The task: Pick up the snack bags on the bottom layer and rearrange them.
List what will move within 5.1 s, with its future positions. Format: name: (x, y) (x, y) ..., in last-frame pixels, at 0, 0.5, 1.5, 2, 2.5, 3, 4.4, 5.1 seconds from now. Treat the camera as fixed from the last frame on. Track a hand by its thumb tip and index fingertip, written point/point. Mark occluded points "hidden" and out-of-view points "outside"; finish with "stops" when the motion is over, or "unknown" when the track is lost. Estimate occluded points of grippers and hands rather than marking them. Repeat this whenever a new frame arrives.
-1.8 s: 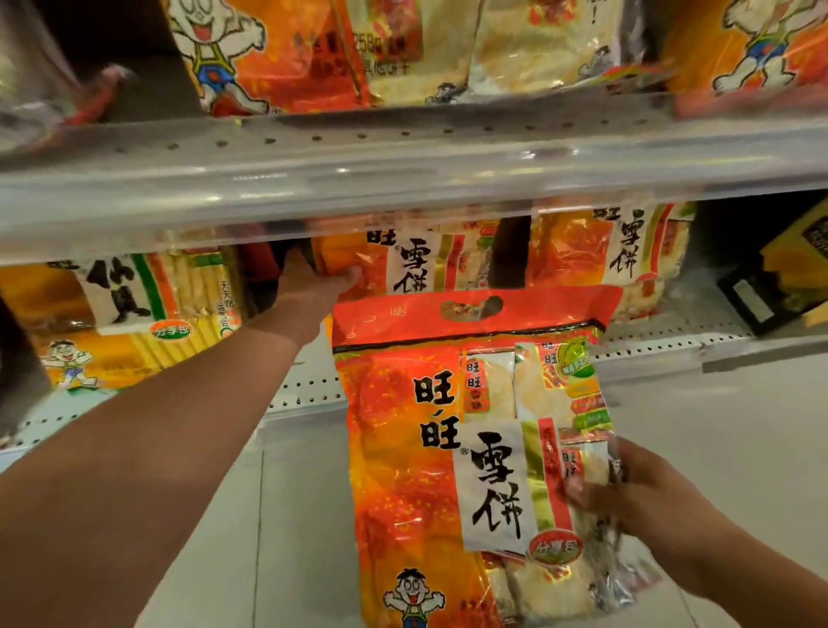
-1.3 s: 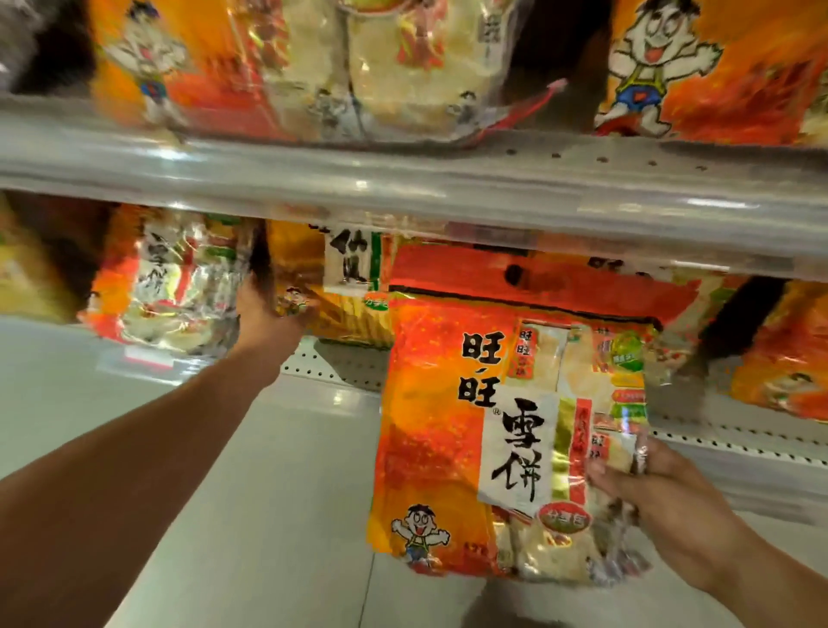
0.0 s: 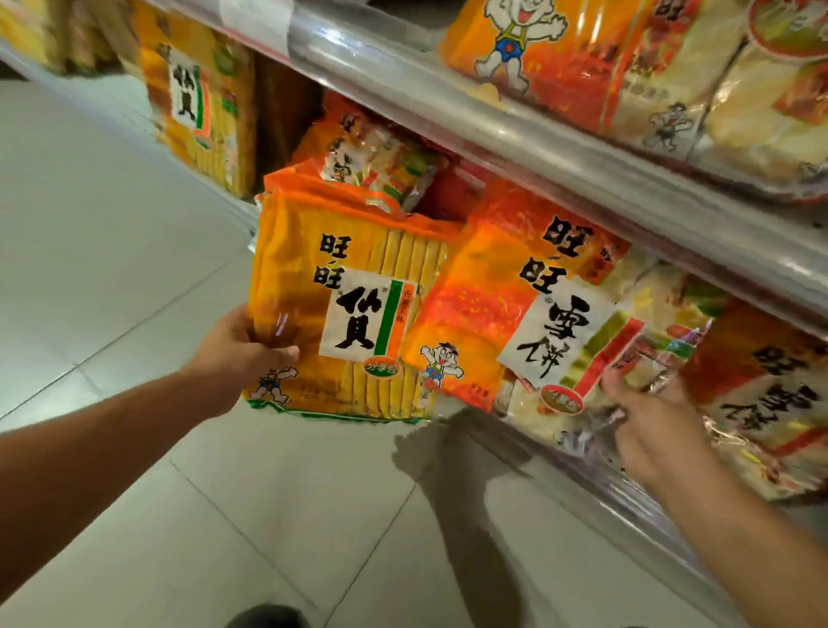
orange-red snow rice cracker bag: (556, 324) (491, 248) (253, 94) stops
yellow senbei rice cracker bag: (352, 304) (259, 395) (338, 380) hidden hidden outside (102, 33) (102, 40)
left hand: (303, 356)/(291, 319) (196, 460)/(180, 423) (240, 438)/(229, 391) unknown
right hand: (598, 376)/(619, 356) (516, 277)/(547, 276) (405, 424)/(424, 398) unknown

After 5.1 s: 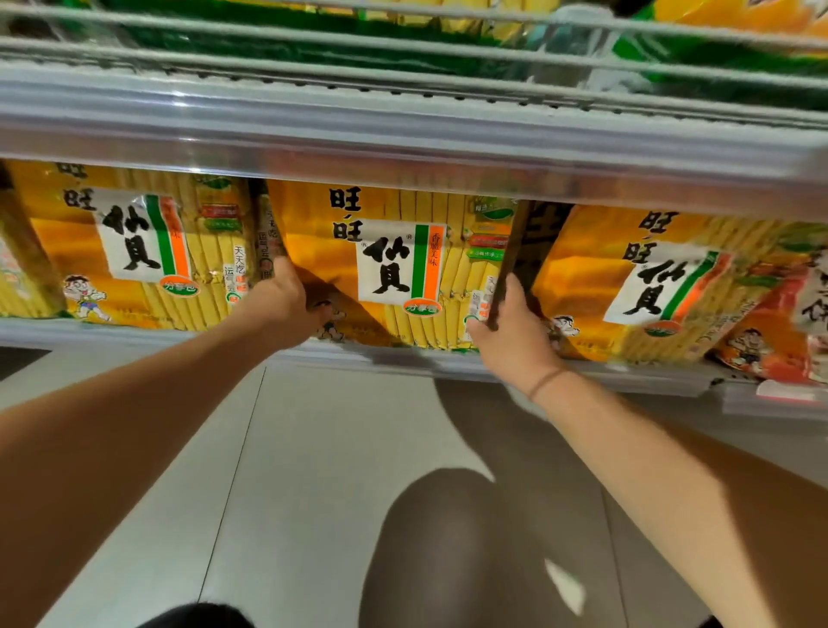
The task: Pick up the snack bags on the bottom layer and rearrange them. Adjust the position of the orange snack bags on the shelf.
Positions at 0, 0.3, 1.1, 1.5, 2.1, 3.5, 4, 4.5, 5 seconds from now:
yellow senbei rice cracker bag: (395, 263) (405, 283) (405, 283) hidden hidden hidden hidden hidden hidden
left hand: (323, 307)/(292, 281) (282, 388)/(307, 395) unknown
right hand: (470, 324)/(496, 278) outside unknown

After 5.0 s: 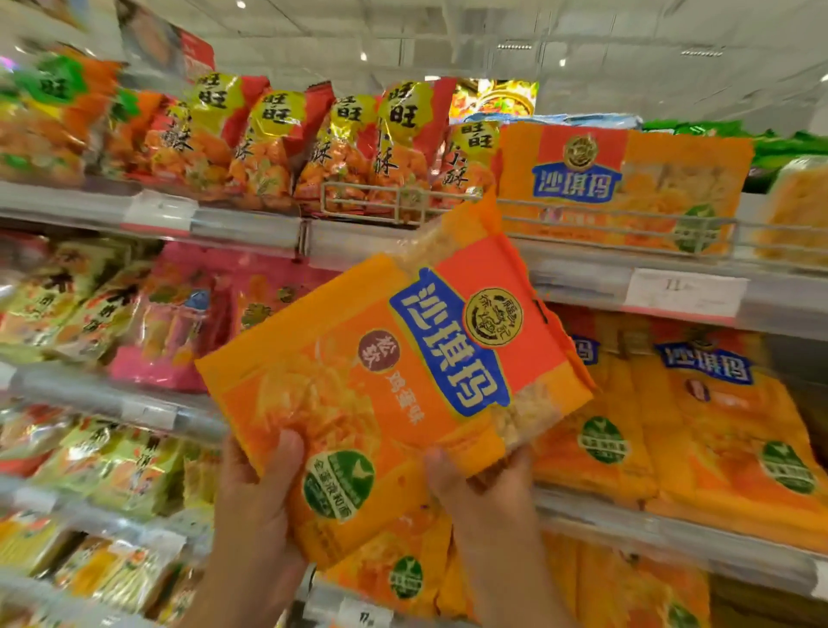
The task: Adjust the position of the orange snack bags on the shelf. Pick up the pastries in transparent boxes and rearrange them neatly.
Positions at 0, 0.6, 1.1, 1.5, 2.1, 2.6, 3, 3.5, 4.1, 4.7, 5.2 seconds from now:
orange sachima bag: (399, 382) (322, 439) (403, 360) (413, 353) (407, 358) (409, 359) (549, 363) stops
left hand: (295, 440)/(276, 394) (251, 507)/(251, 425) (379, 410)/(360, 346) (390, 398)/(365, 343) (394, 424)/(383, 370) (395, 441)/(384, 394) (572, 364)/(587, 327) (777, 311)/(747, 236) outside outside outside
right hand: (419, 465)/(482, 404) (368, 484)/(436, 430) (455, 336)/(465, 317) (457, 334)/(474, 317) (410, 408)/(430, 367) (411, 422)/(433, 378) (651, 412)/(664, 364) outside outside outside outside

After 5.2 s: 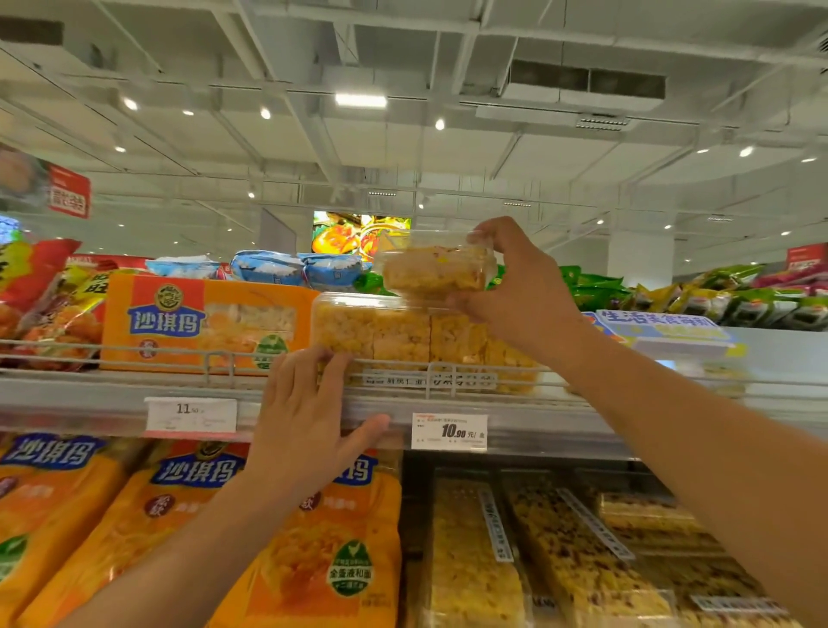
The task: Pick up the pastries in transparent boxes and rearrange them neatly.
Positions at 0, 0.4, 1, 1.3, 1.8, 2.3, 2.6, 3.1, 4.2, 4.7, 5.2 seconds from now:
clear box of cranberry pastry: (433, 265) (460, 264) (450, 275) (467, 272) (553, 293) (489, 268) (453, 271) stops
clear box of cranberry pastry: (699, 377) (699, 377) (699, 377) (699, 377) (699, 377) (699, 377) (699, 377) (699, 377) (609, 342) (591, 354) (595, 353)
left hand: (384, 411)/(343, 362) (416, 330)/(392, 293) (450, 261)/(418, 240) (437, 260)/(400, 238) (618, 355)/(604, 325) (519, 293)/(500, 287) (497, 334)/(487, 323) (519, 371)/(524, 366) (642, 401)/(606, 382) (641, 402)/(612, 376) (642, 401)/(613, 377)
right hand: (441, 298)/(468, 237) (491, 297)/(505, 225) (524, 328)/(524, 244) (609, 320)/(601, 263) (655, 349)/(652, 348) (492, 305)/(482, 239) (470, 306)/(462, 244) (494, 303)/(484, 221) (741, 355)/(721, 330) (709, 364)/(708, 330) (691, 365)/(690, 335)

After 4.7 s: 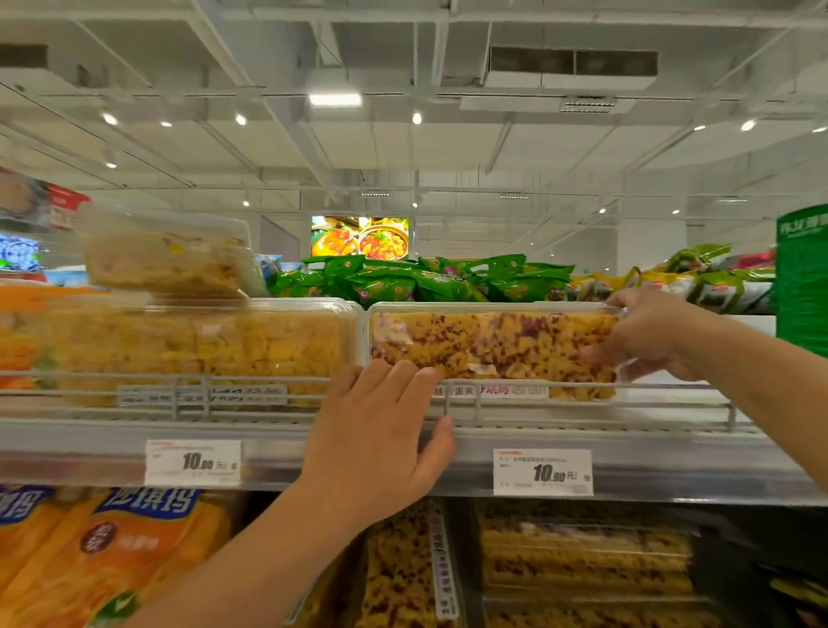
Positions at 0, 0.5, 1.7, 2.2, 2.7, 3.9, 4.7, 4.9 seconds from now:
clear box of cranberry pastry: (171, 256) (171, 256) (186, 241) (436, 264) (509, 255) (527, 210) (570, 298) (547, 321)
left hand: (444, 417)/(429, 383) (445, 416)/(430, 384) (87, 228)/(86, 196) (429, 222)/(427, 254) (575, 310)/(503, 265) (621, 305)/(529, 262) (487, 294)/(502, 229) (461, 307)/(473, 254)
right hand: (583, 362)/(590, 320) (563, 364)/(576, 326) (197, 286)/(210, 204) (551, 318)/(548, 224) (628, 298)/(621, 270) (600, 308)/(581, 290) (698, 299)/(685, 271) (662, 329)/(653, 309)

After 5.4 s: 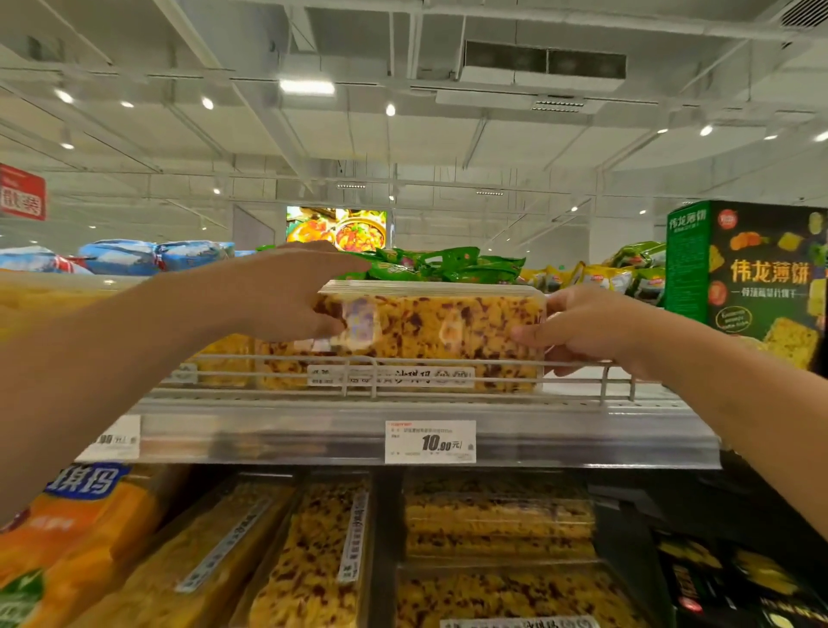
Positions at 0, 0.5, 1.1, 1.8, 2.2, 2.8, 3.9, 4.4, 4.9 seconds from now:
clear box of cranberry pastry: (427, 337) (406, 341) stops
clear box of cranberry pastry: (317, 550) (317, 550) (317, 550) (302, 578) (294, 594) (477, 525) (515, 564) (517, 579) (459, 598)
left hand: (345, 322)/(370, 259) (347, 375)/(347, 306) (298, 515)/(304, 451) (278, 614)/(316, 625) outside (362, 552)/(374, 507) (426, 605)/(389, 499) (406, 607)/(385, 521) outside
right hand: (507, 338)/(512, 336) (531, 333)/(558, 285) (429, 544)/(419, 471) outside/(313, 608) outside (588, 548)/(583, 511) (618, 581)/(604, 482) (561, 580)/(545, 466) outside/(220, 539)

